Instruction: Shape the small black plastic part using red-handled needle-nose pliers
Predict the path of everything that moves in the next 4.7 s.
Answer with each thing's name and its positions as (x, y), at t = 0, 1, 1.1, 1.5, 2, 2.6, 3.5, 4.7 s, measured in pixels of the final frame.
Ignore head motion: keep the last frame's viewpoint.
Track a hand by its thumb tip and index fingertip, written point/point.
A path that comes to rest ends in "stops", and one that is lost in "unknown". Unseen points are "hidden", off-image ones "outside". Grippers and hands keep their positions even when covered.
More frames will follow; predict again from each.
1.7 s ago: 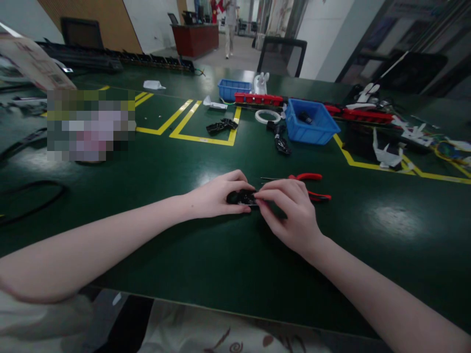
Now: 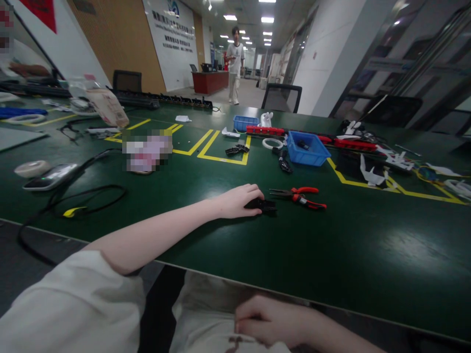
red-handled needle-nose pliers: (297, 196) (290, 193) (291, 195) (289, 208) stops
left hand: (260, 213)/(264, 203) (262, 215)/(264, 203) (262, 216)/(262, 204) (263, 218)/(256, 207) stops
right hand: (235, 332)/(242, 349) (290, 200)/(294, 188) (291, 200)/(296, 190) (291, 216)/(293, 199) (289, 218)/(290, 202) (289, 217)/(289, 200) (289, 218)/(290, 202) (290, 219)/(290, 204)

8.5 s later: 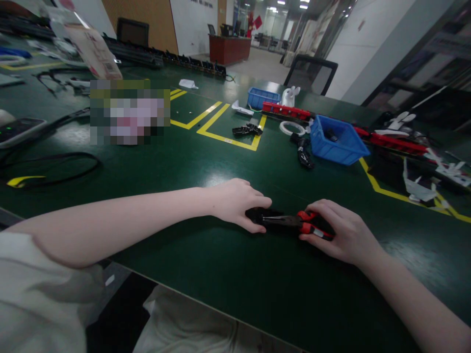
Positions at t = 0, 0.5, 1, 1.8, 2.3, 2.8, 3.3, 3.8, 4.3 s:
right hand: (301, 234)/(305, 214) (304, 231)/(306, 214) (302, 232)/(304, 215) (300, 234)/(303, 215) (301, 232)/(302, 210) (306, 227)/(310, 205) (305, 231)/(307, 210) (302, 232)/(305, 213) (303, 232)/(305, 214)

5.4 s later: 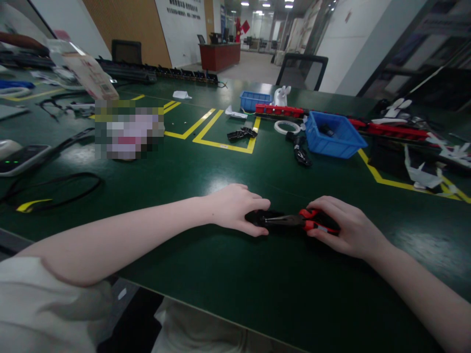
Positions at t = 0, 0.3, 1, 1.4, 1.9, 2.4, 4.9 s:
left hand: (267, 235)/(258, 217) (266, 235)/(258, 216) (266, 235)/(258, 217) (267, 235)/(260, 217) (267, 236)/(260, 216) (266, 236)/(259, 216) outside/(342, 346)

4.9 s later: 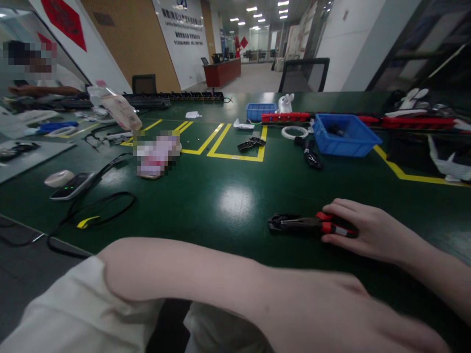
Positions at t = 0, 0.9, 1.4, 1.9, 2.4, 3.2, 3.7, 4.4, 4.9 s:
red-handled needle-nose pliers: (321, 224) (324, 224) (334, 217) (328, 209) (328, 208) (321, 221) (318, 225) (322, 224) (319, 226)
left hand: outside/(378, 352) (286, 235)/(287, 217) (283, 233)/(288, 214) (282, 231)/(280, 222) (281, 230)/(283, 215) (287, 240)/(276, 222) (287, 243)/(274, 224) stops
right hand: (323, 236)/(321, 218) (328, 235)/(325, 216) (337, 225)/(334, 206) (332, 219)/(327, 198) (320, 216)/(330, 207) (326, 212)/(320, 213) (324, 217)/(319, 218) (329, 214)/(322, 216) (323, 217)/(320, 220)

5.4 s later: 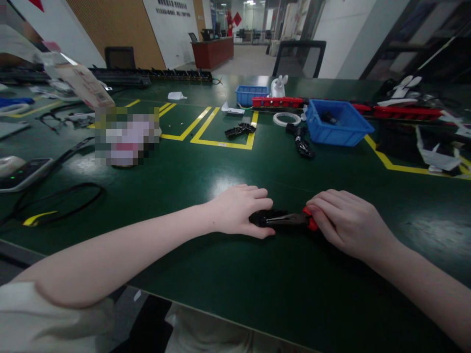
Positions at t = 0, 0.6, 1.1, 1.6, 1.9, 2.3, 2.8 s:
right hand: (311, 208)/(308, 211) (310, 208)/(307, 211) (310, 208)/(308, 211) (310, 209)/(308, 212) (312, 210)/(309, 213) (312, 212)/(309, 210) (309, 216)/(302, 200)

